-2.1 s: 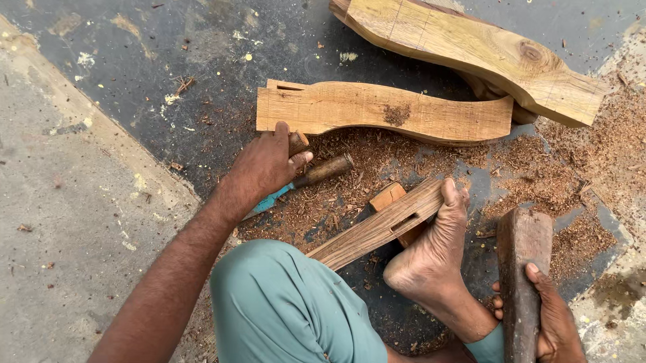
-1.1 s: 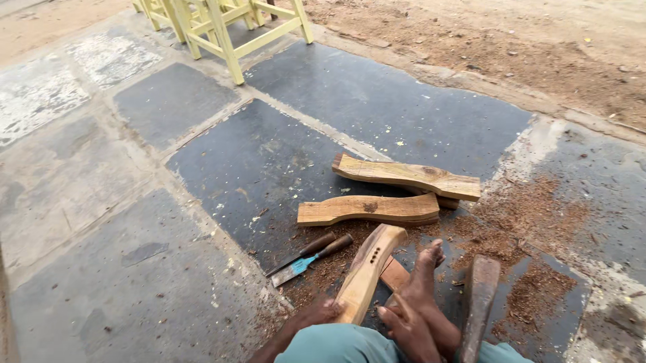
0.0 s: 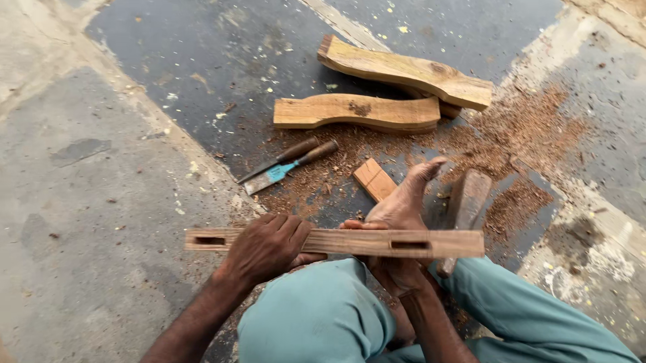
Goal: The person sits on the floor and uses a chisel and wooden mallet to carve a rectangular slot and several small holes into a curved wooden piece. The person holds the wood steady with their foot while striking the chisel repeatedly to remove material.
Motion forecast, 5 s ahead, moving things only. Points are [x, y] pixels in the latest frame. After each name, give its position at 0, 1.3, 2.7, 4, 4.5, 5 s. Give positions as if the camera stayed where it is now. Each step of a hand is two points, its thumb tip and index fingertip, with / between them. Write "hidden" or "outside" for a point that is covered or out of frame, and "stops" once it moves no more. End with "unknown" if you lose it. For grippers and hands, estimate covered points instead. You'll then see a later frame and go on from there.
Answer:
curved wooden piece with slots and drilled holes: [335, 242] [333, 246] [246, 252] [345, 223] [362, 244] [353, 192]
dark wooden club mallet: [462, 214] [462, 214] [462, 214] [462, 214] [462, 214] [494, 229]
small rectangular reddish wood block: [376, 182] [376, 182] [352, 242] [544, 249] [543, 248] [544, 256]
left hand: [320, 259]/[299, 226] [296, 269]/[286, 247] [259, 251]/[242, 257] [356, 241]/[351, 209] [365, 266]/[369, 232] [345, 220]/[338, 192]
right hand: [368, 250]/[356, 231] [374, 275]/[355, 245] [359, 251]/[356, 247] [551, 253]/[559, 253] [508, 241]/[535, 240] [459, 259]/[490, 244]

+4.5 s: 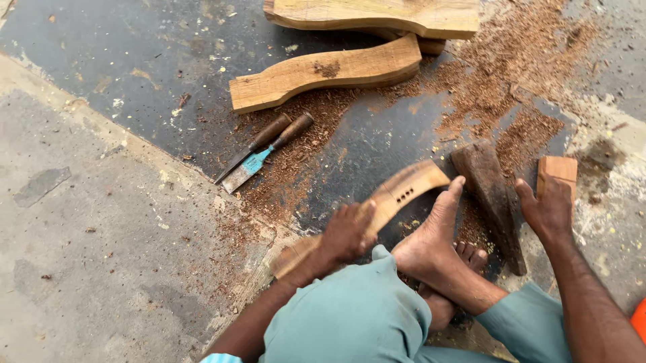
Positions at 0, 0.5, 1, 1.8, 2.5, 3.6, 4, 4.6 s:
curved wooden piece with slots and drilled holes: [358, 220] [336, 167] [363, 183] [371, 189] stops
dark wooden club mallet: [491, 202] [481, 188] [541, 244] [479, 287] [423, 249] [428, 273] stops
wide chisel with blue blade: [268, 151] [268, 151] [268, 151] [268, 151] [263, 151] [375, 124] [378, 142] [380, 140]
left hand: [369, 234]/[366, 199] [338, 193]/[325, 164] [348, 208]/[345, 173] [298, 246]/[292, 236] [229, 196]/[225, 180] [396, 119]/[389, 110] [397, 134]/[392, 136] [393, 130]/[389, 126]
right hand: [517, 179]/[546, 171] [466, 207]/[498, 184] [513, 222]/[495, 214] [464, 280]/[457, 269] [425, 101]/[449, 84] [415, 260]/[424, 257] [414, 264]/[424, 261] [410, 265]/[419, 262]

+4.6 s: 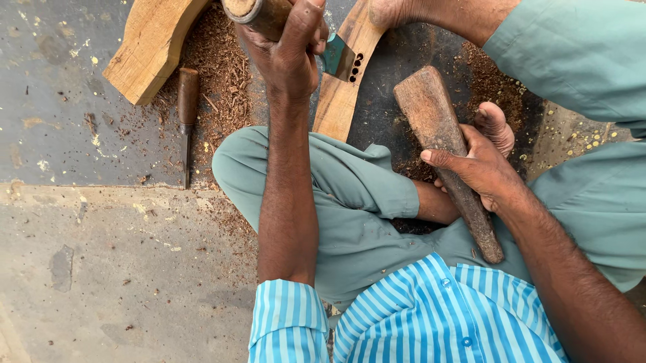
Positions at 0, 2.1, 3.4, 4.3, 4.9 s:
dark wooden club mallet: [446, 156] [440, 155] outside outside outside
right hand: [426, 154]/[438, 140] [422, 154]/[434, 137] [424, 47]/[422, 5] [377, 96]/outside [351, 74]/outside

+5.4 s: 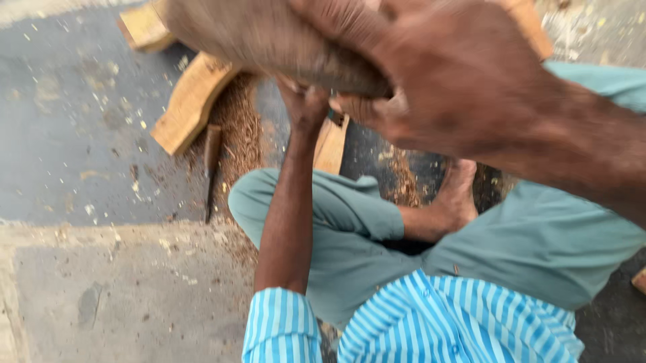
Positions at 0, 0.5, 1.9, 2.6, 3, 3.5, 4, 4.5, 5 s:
dark wooden club mallet: [293, 45] [444, 190] [432, 200] [540, 139] [530, 137] [486, 117] [466, 115] [414, 94] [400, 90]
wide chisel with blue blade: [331, 113] [275, 77] [338, 110] [333, 91] [341, 93] [336, 98] [343, 114] [343, 109] [343, 103]
left hand: [323, 69]/[312, 55] [291, 73]/[268, 49] [373, 92]/[359, 99] [364, 81]/[353, 90] [372, 82]/[360, 93] [368, 93]/[357, 92] [376, 110]/[355, 84] [375, 102]/[366, 83] [373, 99]/[370, 78]
right hand: [343, 108]/[307, 1] [420, 182]/[444, 137] [413, 193]/[430, 163] [495, 195]/[544, 116] [485, 206]/[525, 132] [463, 173]/[474, 97] [439, 174]/[444, 73] [436, 168]/[446, 65] [430, 162]/[443, 51]

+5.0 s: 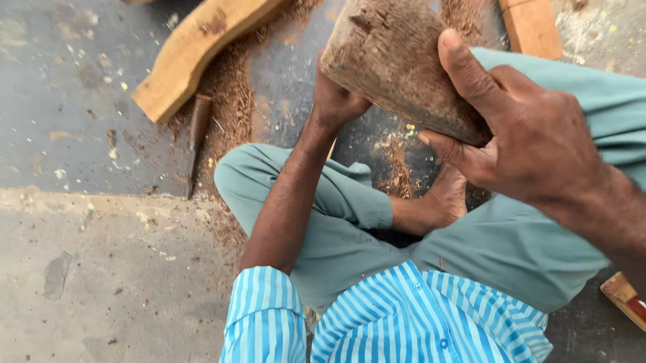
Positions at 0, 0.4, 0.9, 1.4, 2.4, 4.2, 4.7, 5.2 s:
dark wooden club mallet: [414, 76] [436, 68] [425, 67] [395, 78] [437, 192] [433, 187] [498, 73] [510, 101]
wide chisel with blue blade: [346, 85] [346, 80] [343, 103] [322, 85] [291, 59] [299, 74] [304, 55] [311, 55]
left hand: [378, 83]/[377, 61] [372, 78]/[367, 45] [373, 100]/[367, 73] [367, 94]/[359, 69] [293, 65]/[282, 72] [313, 47]/[309, 49] [330, 35]/[323, 48] [341, 39]/[334, 44]
right hand: [434, 155]/[468, 36] [429, 147]/[489, 12] [424, 165]/[474, 30] [413, 161]/[419, 51] [427, 182]/[431, 164] [415, 189]/[424, 168] [447, 135]/[459, 71] unknown

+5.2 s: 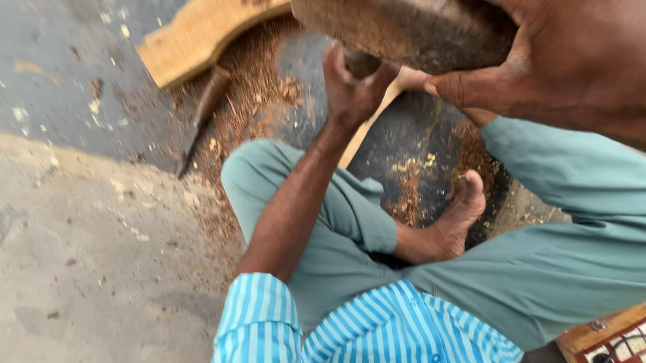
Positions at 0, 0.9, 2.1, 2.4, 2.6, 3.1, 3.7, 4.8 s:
dark wooden club mallet: [556, 170] [549, 204] outside [579, 92] [501, 134] [476, 196] [527, 169] [615, 119]
wide chisel with blue blade: [358, 63] [339, 65] [390, 90] [397, 90] [387, 94] [346, 77] [368, 95] [364, 57]
left hand: [396, 56]/[385, 58] [406, 56]/[385, 47] [421, 80]/[403, 74] [432, 85]/[418, 77] [404, 90]/[397, 78] [370, 46]/[357, 50] [403, 74]/[386, 78] [400, 42]/[388, 50]

